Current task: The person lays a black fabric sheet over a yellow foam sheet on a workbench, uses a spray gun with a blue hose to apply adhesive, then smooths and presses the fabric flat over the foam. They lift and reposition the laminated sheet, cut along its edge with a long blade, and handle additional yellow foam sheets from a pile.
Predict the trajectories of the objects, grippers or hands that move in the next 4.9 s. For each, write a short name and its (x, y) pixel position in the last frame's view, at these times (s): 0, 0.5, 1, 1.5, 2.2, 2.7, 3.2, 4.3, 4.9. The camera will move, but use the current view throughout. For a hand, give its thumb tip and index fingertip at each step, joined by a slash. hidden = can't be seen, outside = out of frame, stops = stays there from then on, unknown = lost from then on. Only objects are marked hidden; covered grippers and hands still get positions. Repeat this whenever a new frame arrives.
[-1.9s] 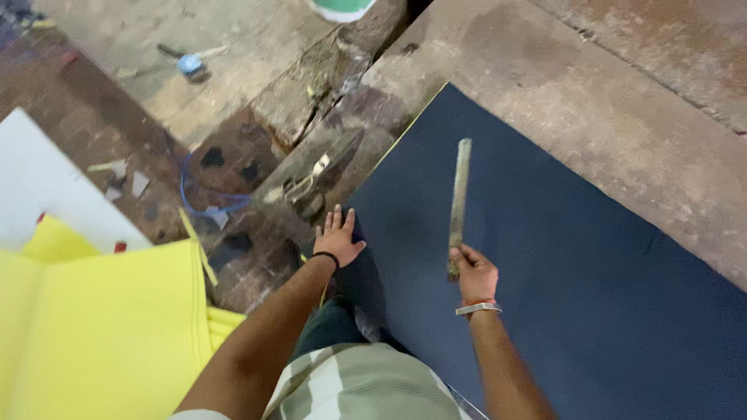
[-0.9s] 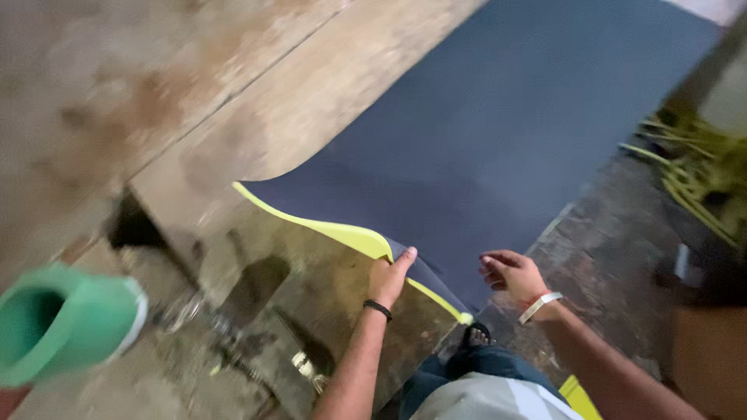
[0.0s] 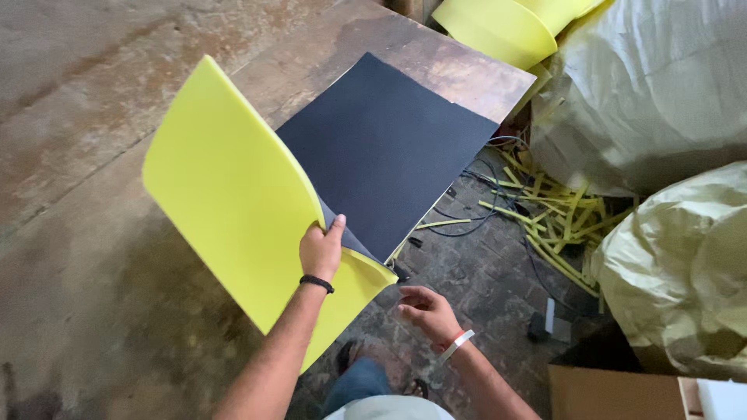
black and yellow laminated foam sheet: (280, 198) (298, 173) (334, 149) (341, 155) (342, 142) (359, 338) outside outside outside
left hand: (342, 217)/(334, 230) (394, 139)/(385, 161) (445, 104)/(437, 119) (427, 176)/(425, 183) (352, 207)/(342, 217) outside outside outside outside
right hand: (400, 307)/(400, 290) (448, 205)/(448, 192) (468, 141)/(475, 129) (443, 135)/(444, 136) (432, 107)/(415, 105) (406, 237)/(384, 242) outside outside outside

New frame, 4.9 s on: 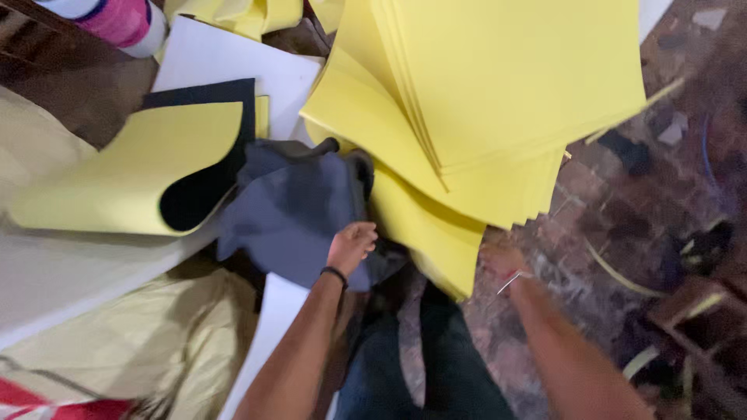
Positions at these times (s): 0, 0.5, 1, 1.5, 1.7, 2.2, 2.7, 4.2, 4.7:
large yellow foam sheet: (385, 134) (385, 134) (372, 126) (426, 75) (426, 72) outside (579, 39) (742, 364) outside
bunch of yellow foam sheets: (514, 70) (514, 70) (494, 86) outside outside stops
left hand: (372, 234)/(374, 227) (402, 218)/(404, 216) (390, 188)/(385, 196) (402, 159)/(405, 170) (421, 153)/(418, 159) (505, 131)/(499, 122) (593, 190)/(570, 218) outside (453, 288)/(472, 275)
right hand: (479, 248)/(477, 249) (459, 200)/(462, 202) (465, 171)/(465, 182) outside (486, 98)/(474, 86) (522, 171)/(544, 121) (633, 239)/(599, 240) outside outside

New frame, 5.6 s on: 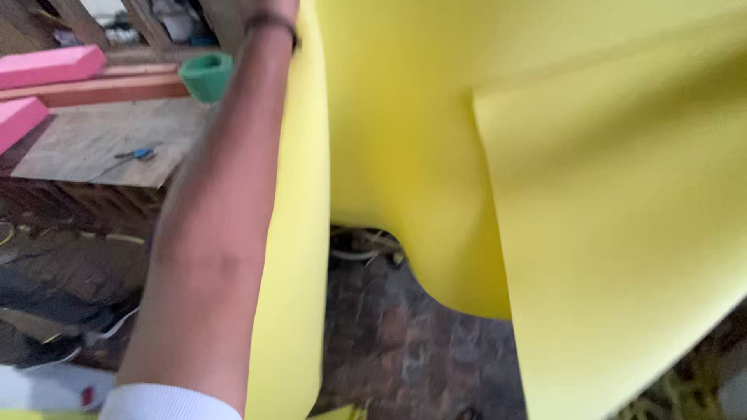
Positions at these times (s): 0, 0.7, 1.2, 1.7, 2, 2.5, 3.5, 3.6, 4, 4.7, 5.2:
large yellow foam sheet: (490, 163) (506, 103) (515, 159) (513, 157) (511, 161) (520, 158) (615, 230) stops
right hand: (722, 254)/(731, 241) outside (602, 206)/(601, 219) (616, 218)/(616, 232) (601, 231)/(608, 230) (601, 232)/(602, 228) outside outside outside outside outside

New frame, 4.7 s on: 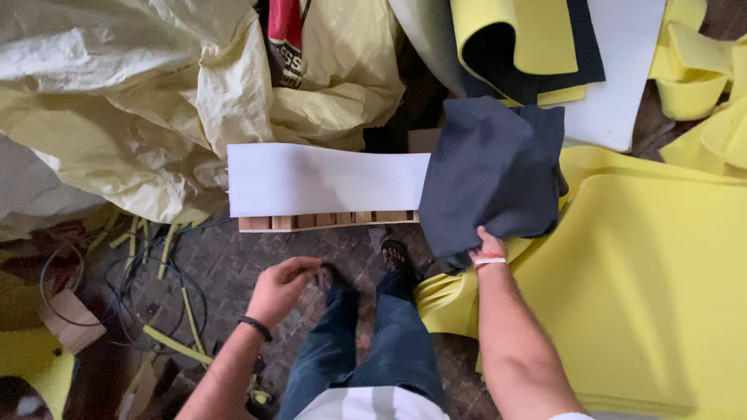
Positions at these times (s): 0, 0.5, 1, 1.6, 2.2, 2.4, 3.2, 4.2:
bundle of black fabric: (490, 175) (417, 201) (353, 177) (352, 170) (355, 176) (340, 185) (342, 180) (342, 180)
black fabric sheet: hidden hidden hidden hidden hidden (463, 234) (435, 247) outside
left hand: (306, 275)/(315, 264) (342, 254)/(332, 223) (213, 194)/(150, 173) (273, 209)/(242, 167) (202, 114)/(215, 98) (218, 133)/(210, 128) (350, 239)/(352, 224) unknown
right hand: (474, 212)/(479, 217) (300, 238)/(300, 218) (409, 207)/(437, 196) (356, 198)/(357, 184) (413, 192)/(441, 179) (421, 215)/(457, 218) (449, 216)/(452, 217) outside

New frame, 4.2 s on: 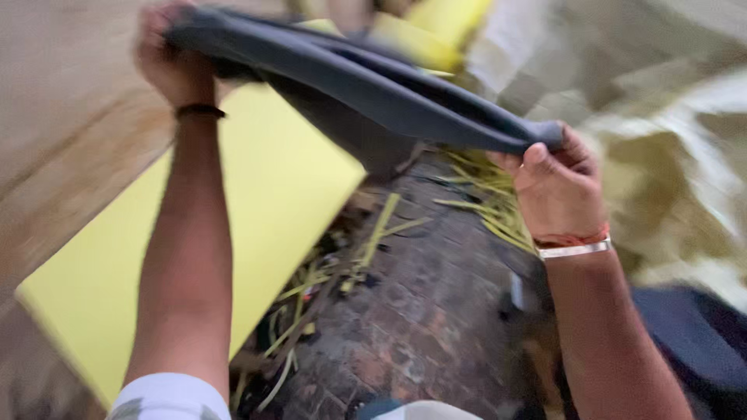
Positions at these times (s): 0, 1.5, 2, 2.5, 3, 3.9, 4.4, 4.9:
black fabric sheet: (356, 93) outside (134, 267) (165, 292) (164, 269) (187, 296) (191, 300) (190, 303)
left hand: outside/(180, 10) outside (105, 405)/(96, 388) (135, 393)/(138, 404) (78, 400)/(50, 414) (138, 418)/outside outside outside
right hand: (535, 148)/(531, 144) outside (267, 209)/(273, 209) (254, 247)/(267, 240) (256, 214)/(262, 208) (270, 255)/(283, 246) (273, 256)/(289, 245) (267, 246)/(281, 244)

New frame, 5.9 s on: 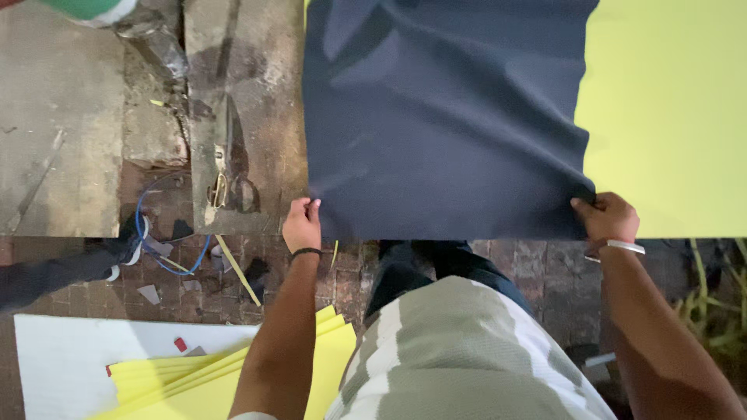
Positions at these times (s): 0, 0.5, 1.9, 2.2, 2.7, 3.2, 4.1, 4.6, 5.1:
black fabric sheet: (447, 117) (451, 82) (449, 98) (451, 97) (448, 74) (456, 67) (435, 52) (429, 56) (425, 50)
left hand: (317, 196)/(306, 197) (377, 181)/(354, 155) (401, 173)/(371, 149) (419, 170)/(390, 141) (371, 180)/(352, 151) (367, 104)/(352, 66) (335, 91)/(324, 77) (334, 91)/(325, 81) (335, 90)/(332, 74)
right hand: (572, 202)/(592, 201) (573, 101)/(583, 104) (565, 123)/(601, 112) (572, 135)/(585, 132) (415, 190)/(409, 158) (376, 59)/(380, 45) outside outside outside

